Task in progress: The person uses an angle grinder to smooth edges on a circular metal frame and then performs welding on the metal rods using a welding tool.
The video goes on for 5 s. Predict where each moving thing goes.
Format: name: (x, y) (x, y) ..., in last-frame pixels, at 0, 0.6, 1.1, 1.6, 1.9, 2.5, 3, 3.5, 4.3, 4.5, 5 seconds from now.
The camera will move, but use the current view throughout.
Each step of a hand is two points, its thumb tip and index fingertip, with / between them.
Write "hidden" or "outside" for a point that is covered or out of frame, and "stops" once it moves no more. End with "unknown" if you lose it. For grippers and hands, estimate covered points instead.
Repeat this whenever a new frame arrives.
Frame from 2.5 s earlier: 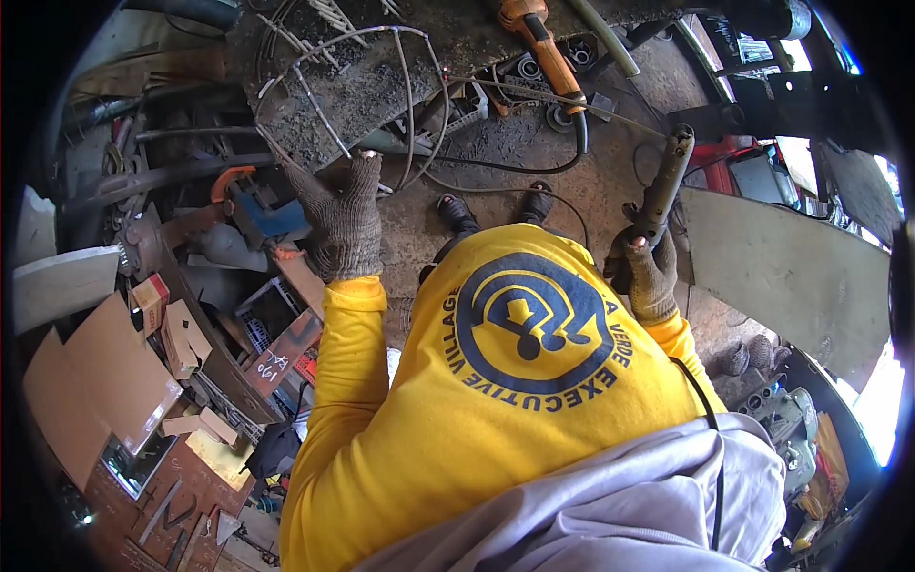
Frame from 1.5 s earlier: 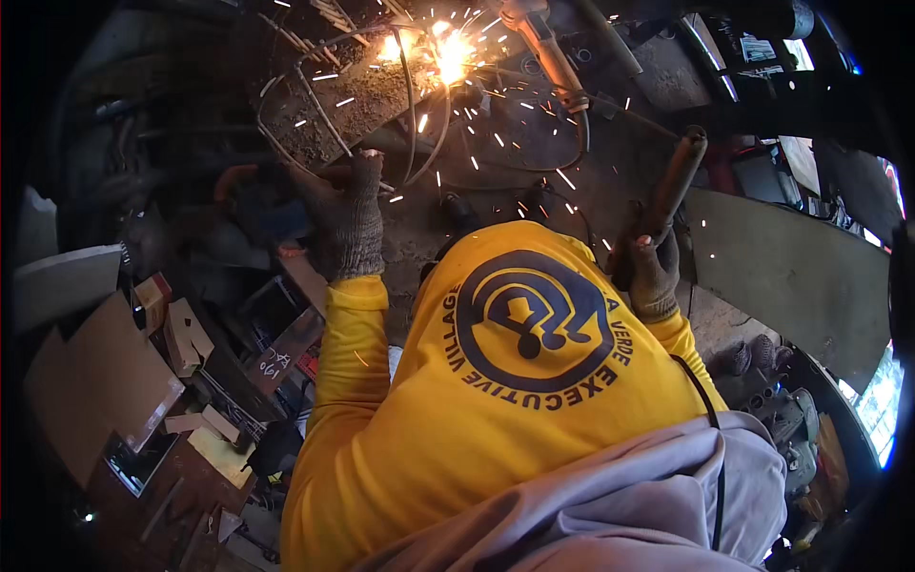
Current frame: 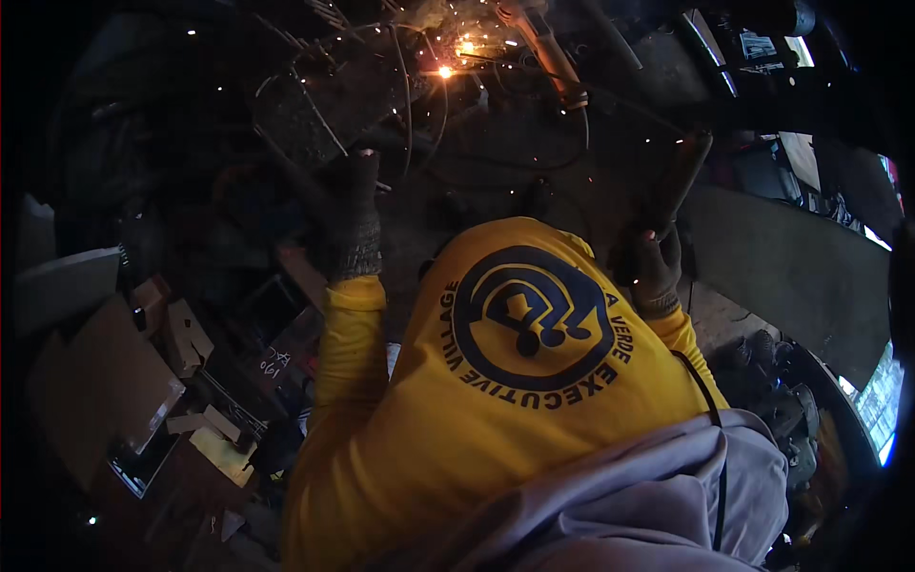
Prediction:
circular metal wire frame: (353, 106) (352, 106) (354, 106) (342, 124) (323, 153) stops
welding electrode holder with rod: (675, 189) (660, 183) (665, 185) (680, 172) (636, 207) (479, 320) (462, 320) (454, 324) (443, 331) (454, 325) (453, 320)
left hand: (372, 159)/(293, 147) (372, 153)/(293, 139) (374, 149)/(294, 132) (381, 164)/(293, 149) (352, 211)/(333, 190) (243, 204)/(243, 191) (311, 209)/(315, 207) (354, 287)/(352, 282) (354, 282)/(357, 271) (354, 285)/(357, 274) (351, 288)/(347, 283)
right hand: (645, 228)/(634, 201) (635, 229)/(623, 204) (638, 230)/(626, 204) (658, 234)/(633, 189) (578, 284)/(580, 203) (466, 318)/(470, 319) (439, 326)/(450, 318) (433, 328)/(439, 320) (418, 336)/(432, 319) (440, 328)/(441, 317) (433, 330)/(440, 315)

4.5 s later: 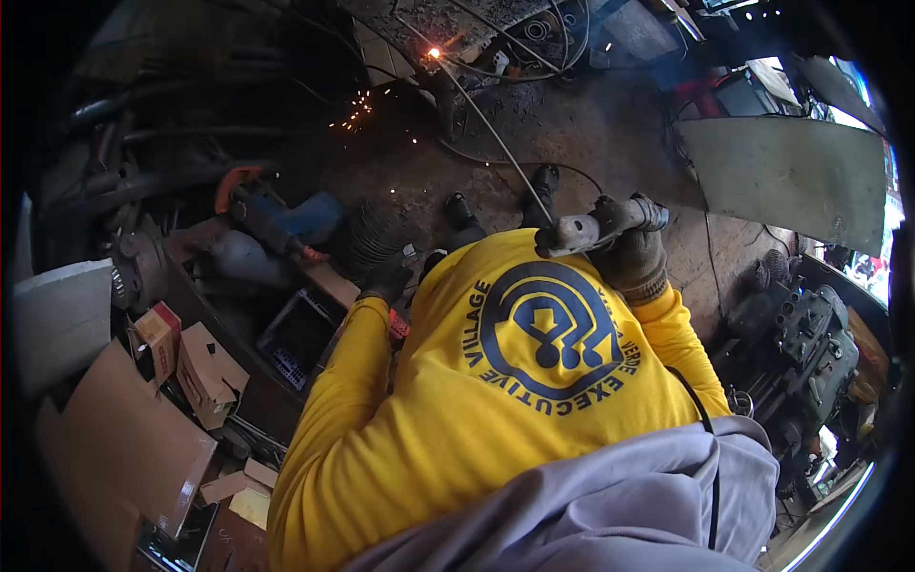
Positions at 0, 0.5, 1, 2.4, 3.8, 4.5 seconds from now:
welding electrode holder with rod: (603, 225) (603, 220) (601, 216) (604, 226) (599, 216) (652, 235)
left hand: (408, 268)/(406, 258) (409, 269)/(399, 267) (398, 280)/(390, 278) (402, 270)/(394, 269) (402, 266)/(393, 272) (331, 156)/(331, 159)
right hand: (590, 232)/(585, 223) (578, 241)/(589, 216) (580, 227)/(589, 209) (590, 224)/(592, 209) (575, 231)/(582, 215) (607, 237)/(621, 216)

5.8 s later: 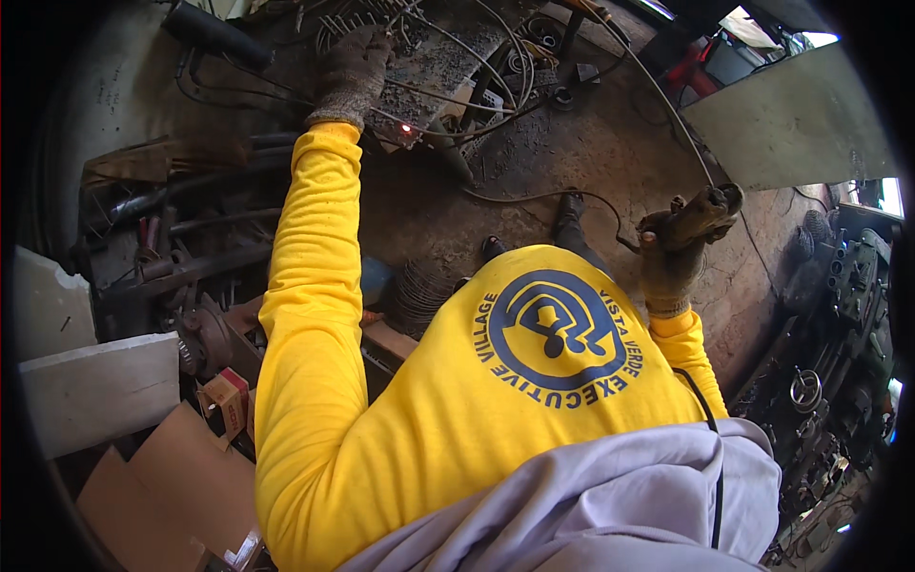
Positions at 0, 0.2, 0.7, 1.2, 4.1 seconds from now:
welding electrode holder with rod: (693, 219) (691, 217) (619, 243) (590, 234) (586, 246)
left hand: (383, 41)/(384, 39) (381, 42)/(381, 36) (393, 38)/(393, 31) (396, 33)/(395, 29) (400, 32)/(402, 32)
right hand: (639, 231)/(673, 205) (638, 233)/(666, 207) (612, 259)/(610, 250) (583, 265)/(582, 234) (579, 250)/(577, 247)

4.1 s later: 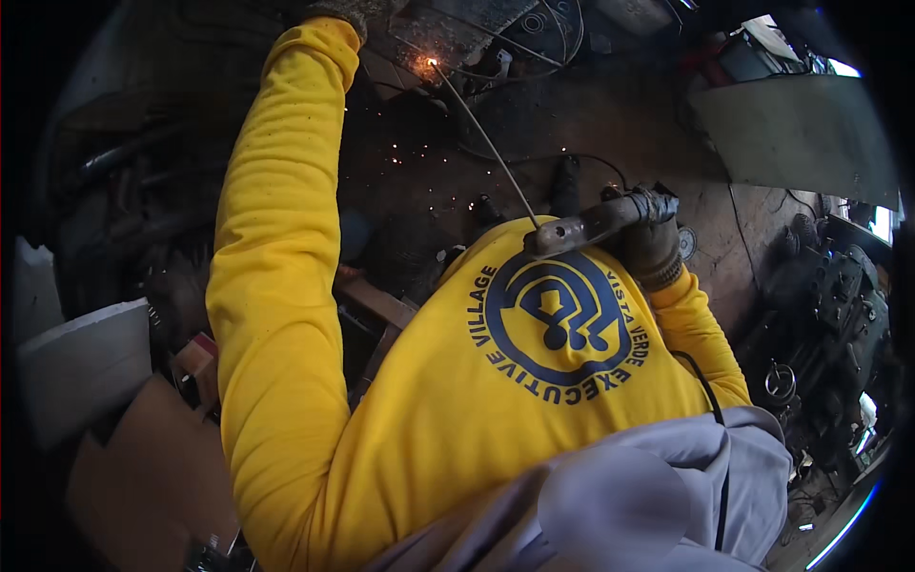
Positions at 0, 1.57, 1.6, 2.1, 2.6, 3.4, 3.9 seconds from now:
welding electrode holder with rod: (600, 222) (600, 225) (600, 225) (600, 221) (602, 220) (603, 216) (649, 225)
right hand: (592, 225)/(590, 221) (591, 215)/(594, 212) (592, 216)/(594, 215) (592, 238)/(589, 222) (592, 238)/(592, 220) (598, 235)/(595, 220) (618, 220)/(625, 196)

